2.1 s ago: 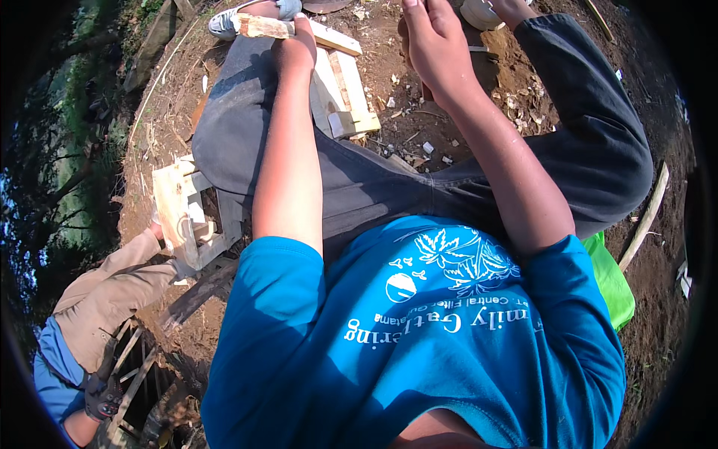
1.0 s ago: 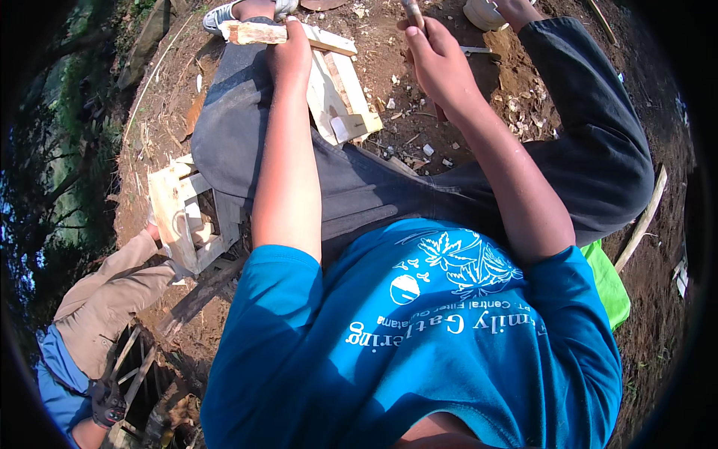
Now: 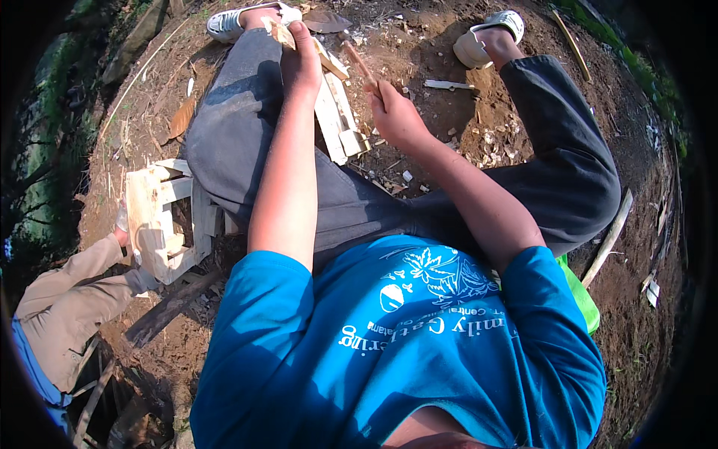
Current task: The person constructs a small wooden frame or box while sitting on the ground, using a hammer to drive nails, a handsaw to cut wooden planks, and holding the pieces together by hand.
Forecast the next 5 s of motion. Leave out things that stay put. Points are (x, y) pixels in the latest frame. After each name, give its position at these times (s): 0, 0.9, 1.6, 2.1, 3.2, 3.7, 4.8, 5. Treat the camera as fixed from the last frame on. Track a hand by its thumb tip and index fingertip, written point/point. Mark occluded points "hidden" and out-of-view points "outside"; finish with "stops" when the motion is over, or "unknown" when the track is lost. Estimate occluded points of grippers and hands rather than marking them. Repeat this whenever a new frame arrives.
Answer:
wooden frame with long slat: (330, 99) (322, 103) (317, 106) (315, 104) (305, 109) (318, 103) (312, 106) (305, 108)
hammer with wooden handle: (363, 70) (391, 37) (373, 50) (391, 34) (384, 58) (344, 64) (340, 61) (364, 57)
left hand: (296, 23)/(296, 27) (275, 32)/(290, 39) (263, 36)/(284, 46) (263, 34)/(280, 44) (248, 43)/(270, 51) (252, 39)/(275, 50) (240, 47)/(264, 54) (271, 47)/(268, 53)
right hand: (371, 98)/(372, 88) (383, 57)/(379, 51) (372, 75)/(373, 74) (373, 53)/(373, 55) (373, 38)/(369, 54) (358, 71)/(361, 81) (344, 84)/(344, 90) (355, 70)/(358, 78)

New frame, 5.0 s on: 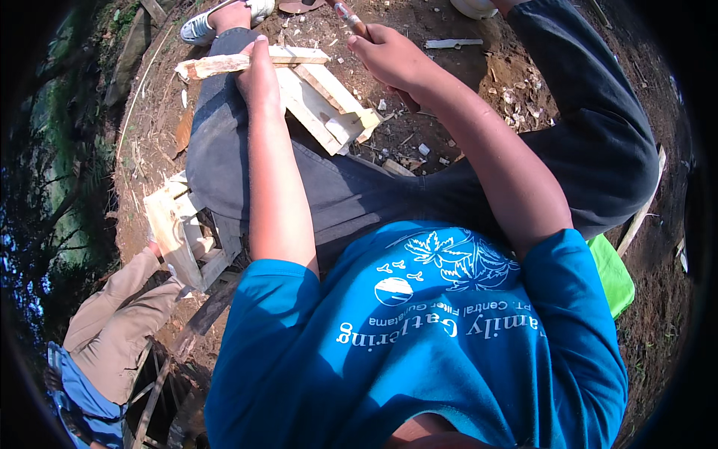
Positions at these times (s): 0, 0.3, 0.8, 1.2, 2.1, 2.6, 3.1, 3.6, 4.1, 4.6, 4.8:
wooden frame with long slat: (309, 90) (319, 86) (313, 85) (310, 85) (311, 86) (317, 82) (318, 84) (316, 83) (333, 77) (353, 61) (350, 63)
hammer with wooden handle: (359, 27) (415, 23) (365, 47) (358, 28) (345, 44) (338, 52) (352, 20) outside (399, 17) (415, 19) (412, 19)
left hand: (255, 36)/(257, 41) (286, 28)/(276, 23) (271, 35)/(276, 46) (263, 38)/(270, 51) (257, 49)/(263, 66) (261, 46)/(275, 60) (263, 49)/(271, 64) (264, 47)/(273, 64) (281, 38)/(290, 45) (316, 36)/(315, 28) (321, 38)/(310, 22)
right hand: (351, 43)/(358, 49) (397, 29)/(401, 44) (366, 62)/(371, 71) (361, 40)/(359, 40) (364, 5)/(368, 13) (362, 58)/(366, 57) (358, 40)/(361, 43) outside (387, 31)/(388, 35) (370, 27)/(402, 24) (365, 28)/(400, 27)

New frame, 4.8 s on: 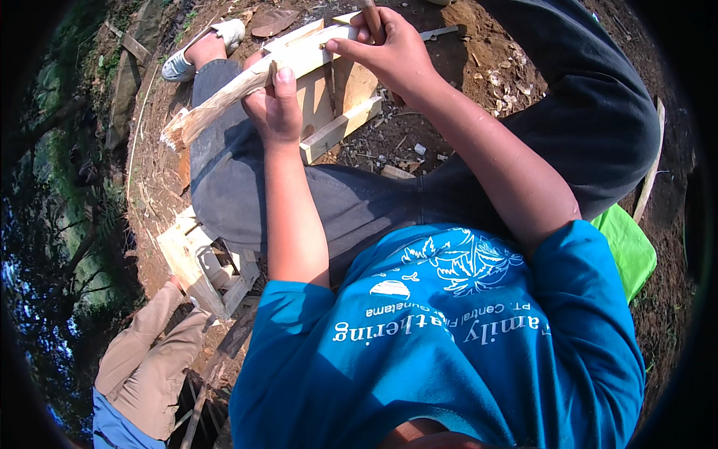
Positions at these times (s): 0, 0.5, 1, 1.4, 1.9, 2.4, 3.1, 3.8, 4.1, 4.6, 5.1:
wooden frame with long slat: (323, 81) (302, 83) (321, 60) (327, 60) (324, 60) (333, 52) (305, 65) (316, 55) (308, 59) (320, 57) (315, 60)
hammer with wooden handle: (375, 22) (388, 32) (381, 7) (419, 16) (425, 20) (422, 33) (422, 20) (397, 47) (411, 18) (392, 6) (394, 43)
left hand: (287, 63)/(276, 47) (256, 50)/(253, 52) (300, 10)/(285, 18) (295, 4)/(290, 2) (301, 4)/(297, 4) (302, 0)/outside (276, 16)/(258, 48) (292, 8)/(269, 37) (280, 13)/(261, 41) (283, 12)/(271, 23) (275, 16)/(268, 20)
right hand: (330, 42)/(365, 33) (387, 48)/(390, 55) (386, 28)/(391, 29) outside outside outside outside (395, 37)/(397, 47) outside (384, 13)/(391, 21) (384, 46)/(389, 58)

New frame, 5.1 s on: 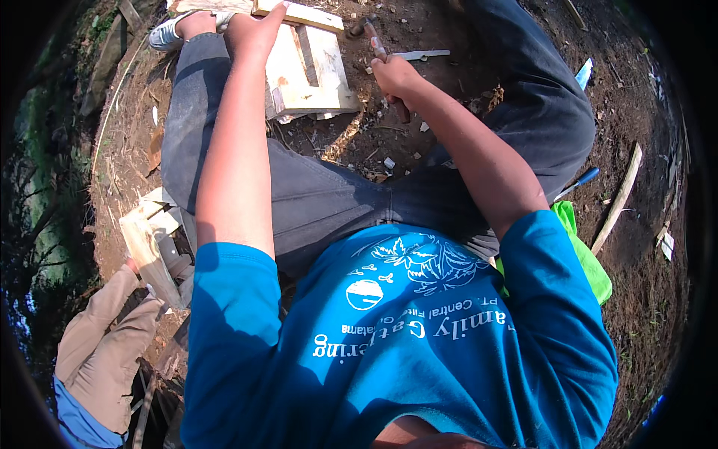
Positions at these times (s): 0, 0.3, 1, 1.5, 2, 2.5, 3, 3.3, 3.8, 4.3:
hammer with wooden handle: (381, 56) (432, 17) (414, 35) (437, 41) (415, 34) (399, 48) (363, 53) (394, 31) (365, 51) (369, 16)
left hand: (272, 10)/(263, 12) (276, 8)/(262, 11) (279, 13)/(254, 38) (278, 14)/(253, 35) (278, 14)/(256, 32) (281, 9)/(259, 19) (272, 17)/(254, 22) (269, 20)/(252, 28) (281, 16)/(263, 21) (262, 26)/(248, 35)
right hand: (371, 58)/(374, 69) outside (404, 10)/(397, 23) outside outside (398, 7)/(394, 16) (357, 61)/(357, 75) outside/(387, 0) (357, 63)/(361, 76) (360, 22)/(363, 37)

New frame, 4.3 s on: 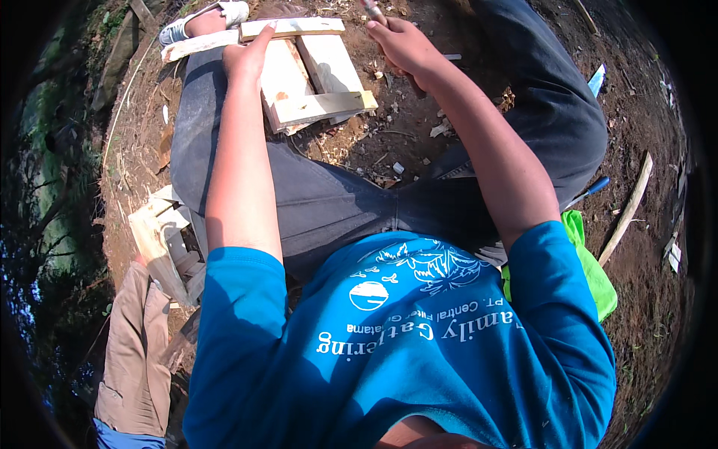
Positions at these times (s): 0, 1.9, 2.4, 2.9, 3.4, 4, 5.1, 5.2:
hammer with wooden handle: (380, 19) (376, 49) (467, 68) (429, 68) (353, 64) outside (360, 38) (376, 34)
left hand: (272, 26)/(259, 35) (277, 26)/(264, 35) (260, 42)/(259, 36) (263, 46)/(262, 48) (244, 49)/(259, 49) (254, 48)/(260, 61) (260, 52)/(264, 57) (264, 51)/(268, 56)
right hand: (372, 25)/(374, 40) (369, 64)/(377, 75) (453, 76)/(452, 91) (421, 85)/(419, 89) (367, 80)/(369, 74) outside (371, 66)/(372, 72) (387, 61)/(385, 69)

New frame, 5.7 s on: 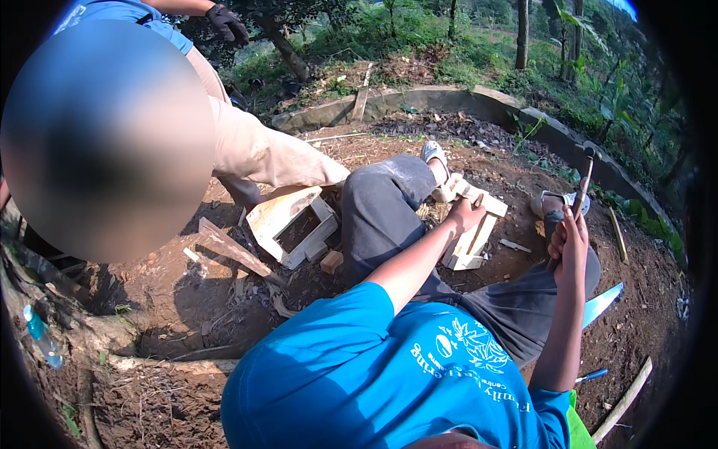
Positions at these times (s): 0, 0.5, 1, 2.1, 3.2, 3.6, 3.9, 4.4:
wooden frame with long slat: (471, 227) (514, 200) (502, 238) (501, 259) (503, 254) (483, 236) (462, 223) (465, 217)
hammer with wooden handle: (580, 196) (602, 202) hidden (671, 339) hidden (673, 328) (657, 308) (566, 214)
left hand: (485, 207)/(477, 204) (518, 213)/(505, 194) (512, 227)/(508, 212) (495, 275)/(522, 254) (499, 270)/(515, 250) (496, 219)/(487, 216) (463, 185)/(459, 192) (463, 174)/(466, 185)
right hand: (568, 210)/(566, 211) (598, 210)/(587, 208) (689, 256)/(676, 244) unknown

